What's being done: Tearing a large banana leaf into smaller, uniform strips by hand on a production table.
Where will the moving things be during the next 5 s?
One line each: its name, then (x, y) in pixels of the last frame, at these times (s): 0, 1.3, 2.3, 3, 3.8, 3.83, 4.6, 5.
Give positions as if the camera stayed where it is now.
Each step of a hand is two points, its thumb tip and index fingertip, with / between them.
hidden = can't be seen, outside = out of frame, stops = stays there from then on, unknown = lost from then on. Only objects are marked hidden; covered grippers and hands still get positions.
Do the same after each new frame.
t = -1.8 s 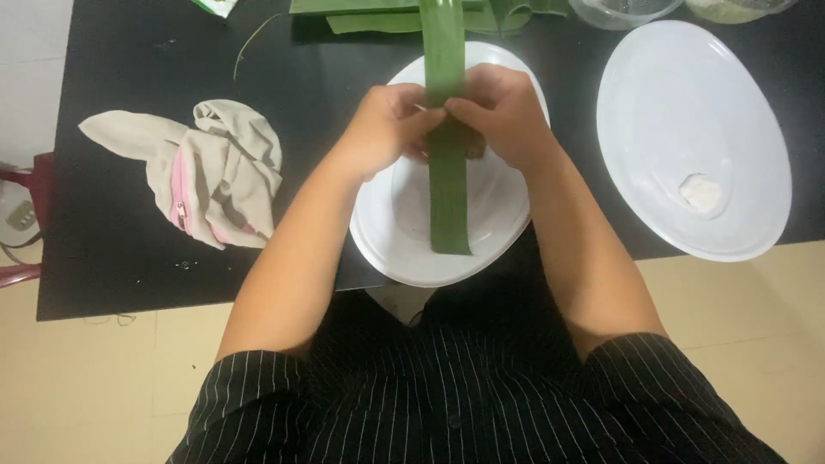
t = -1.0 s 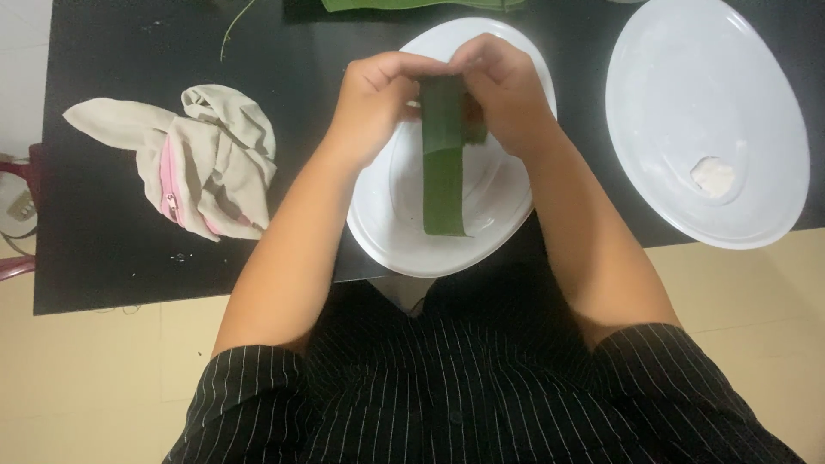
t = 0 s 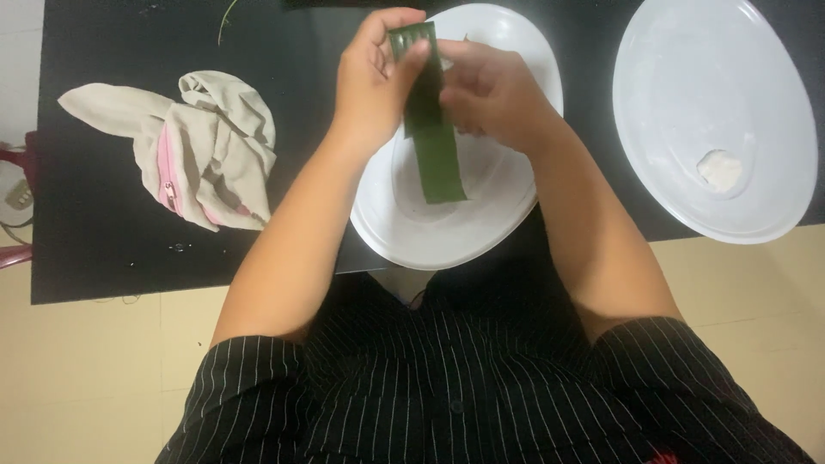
long green banana leaf strip: (427, 101) (463, 118) (445, 124) (446, 118) (441, 116) (440, 117) (433, 127) (436, 125)
left hand: (425, 42)/(422, 20) (460, 92)/(463, 54) (450, 80)/(453, 67) (454, 92)/(451, 62) (435, 60)/(435, 68) (434, 59)/(436, 67) (433, 58)/(438, 74) (438, 64)/(440, 91)
right hand: (449, 99)/(421, 56) (473, 62)/(464, 60) (475, 64)/(455, 71) (473, 58)/(460, 70) (460, 45)/(451, 63) (459, 46)/(448, 62) (446, 64)/(452, 78) (454, 58)/(457, 79)

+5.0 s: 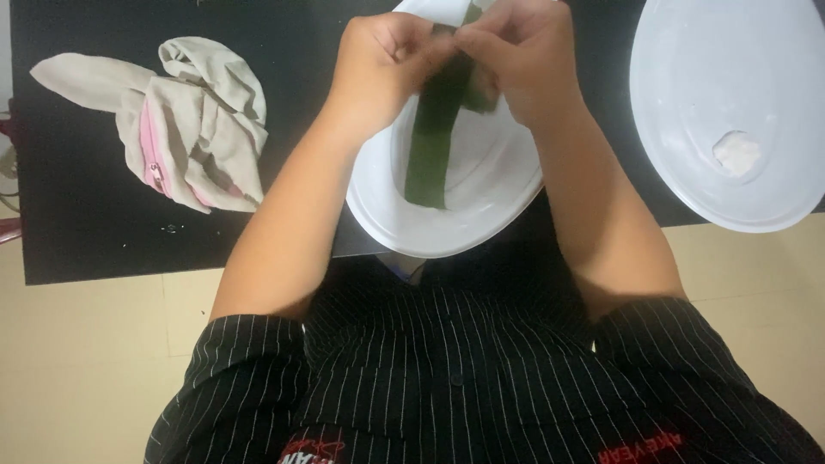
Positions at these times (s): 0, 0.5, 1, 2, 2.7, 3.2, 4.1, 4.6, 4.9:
long green banana leaf strip: (438, 101) (435, 103) (434, 104) (439, 81) (444, 91) (441, 95) (436, 99) (448, 87) (468, 62)
left hand: (442, 33)/(443, 64) (436, 39)/(429, 76) (443, 31)/(444, 51) (433, 21)/(440, 18) (440, 32)/(449, 24) (437, 39)/(447, 39) (449, 37)/(443, 54) (436, 22)/(425, 33) (428, 5)/outside
right hand: (459, 26)/(461, 50) (449, 43)/(463, 63) (460, 38)/(472, 62) (453, 39)/(463, 17) (453, 34)/(459, 27) (458, 38)/(477, 51) (465, 36)/(482, 53) (458, 38)/(463, 53) (458, 38)/outside

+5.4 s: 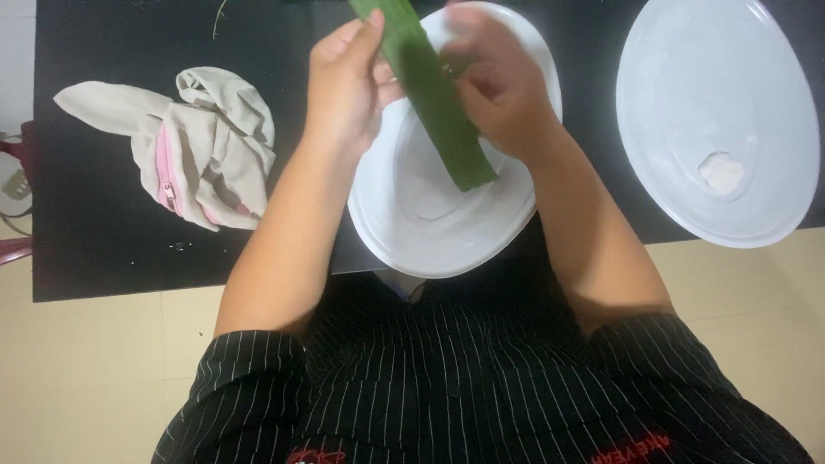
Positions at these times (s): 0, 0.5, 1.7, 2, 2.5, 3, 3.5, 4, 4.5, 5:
long green banana leaf strip: (429, 85) (415, 50) (421, 47) (414, 40) (412, 38) (413, 40) (404, 35) (405, 43) (424, 60) (420, 51)
left hand: (381, 14)/(387, 49) (380, 12)/(372, 55) (392, 20)/(390, 52) (409, 34)/(411, 28) (397, 29)/(387, 48) (391, 27)/(391, 27) (384, 23)/(382, 15) (426, 49)/(416, 31) (446, 67)/(448, 61) (442, 58)/(441, 68)
right hand: (457, 84)/(451, 26) (439, 86)/(444, 87) (455, 75)/(463, 106) (453, 72)/(462, 72) (458, 60)/(471, 98) (445, 73)/(463, 116) (433, 94)/(444, 107) (516, 18)/(496, 35) (536, 16)/(521, 61) (534, 6)/(545, 58)

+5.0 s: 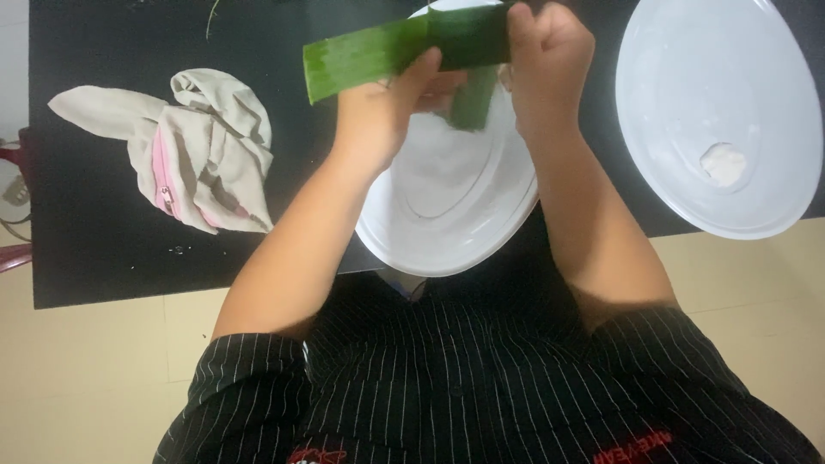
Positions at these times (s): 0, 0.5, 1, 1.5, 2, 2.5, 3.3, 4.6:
long green banana leaf strip: (412, 46) (415, 91) (483, 79) (461, 96) (449, 113) (441, 109) (443, 119) (437, 122)
left hand: (434, 52)/(434, 62) (429, 15)/outside (420, 121)/(489, 99) (436, 52)/(448, 51) (425, 58)/(433, 48) (423, 50)/(435, 49) (435, 63)/(433, 75) (430, 59)/(429, 73)
right hand: outside/(539, 50) (503, 17)/(496, 97) outside/(502, 26) (458, 51)/(447, 38) (463, 56)/(452, 55) (464, 40)/(455, 36) (446, 60)/(446, 76) (449, 54)/(456, 70)

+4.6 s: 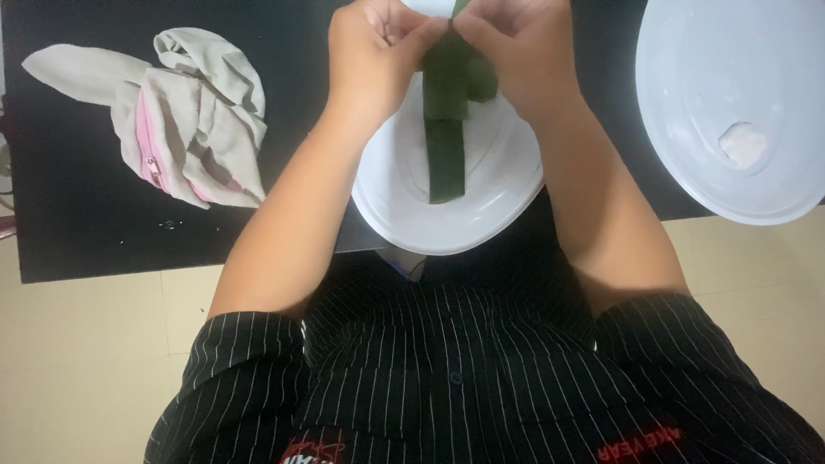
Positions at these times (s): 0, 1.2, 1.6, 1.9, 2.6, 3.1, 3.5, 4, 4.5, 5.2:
long green banana leaf strip: (445, 93) (453, 86) (453, 91) (443, 79) (438, 93) (431, 82) (433, 71) (400, 80) (409, 49) (417, 53)
left hand: (439, 21)/(437, 38) (431, 12)/(424, 56) (433, 23)/(447, 37) (413, 42)/(450, 15) (429, 49)/(440, 5) (433, 56)/(440, 8) (448, 38)/(450, 45) (408, 58)/(407, 66) (412, 57)/(416, 56) (424, 60)/(430, 67)
right hand: (460, 17)/(467, 35) (456, 25)/(462, 34) (455, 27)/(452, 28) (474, 2)/(473, 22) outside/(498, 35) (447, 69)/outside outside/(529, 16) (489, 24)/outside (448, 44)/(450, 35) (455, 51)/(453, 53)

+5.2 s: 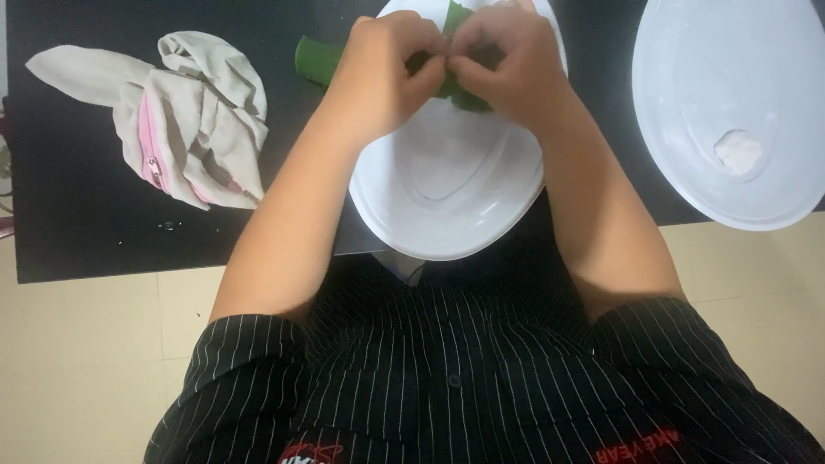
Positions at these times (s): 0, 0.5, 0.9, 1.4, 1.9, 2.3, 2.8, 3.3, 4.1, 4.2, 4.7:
long green banana leaf strip: (420, 62) (416, 60) (419, 69) (415, 64) (424, 74) (417, 63) (424, 80) (421, 114) (422, 62) (426, 69) (433, 77)
left hand: (427, 68)/(433, 76) (427, 65)/(440, 77) (428, 83)/(430, 93) (427, 77)/(423, 90) (431, 89)/(419, 90) (432, 77)/(422, 87) (436, 99)/(422, 101) (438, 95)/(417, 104) (436, 83)/(416, 89) (441, 88)/(423, 95) (430, 92)/(407, 95)
right hand: (458, 60)/(455, 62) (454, 58)/(455, 57) (459, 76)/(468, 80) (454, 63)/(453, 64) (453, 78)/(467, 90) (454, 65)/(467, 80) (451, 94)/(478, 93) (452, 78)/(465, 87) (454, 79)/(459, 76) (456, 79)/(454, 79) (450, 87)/(477, 91)

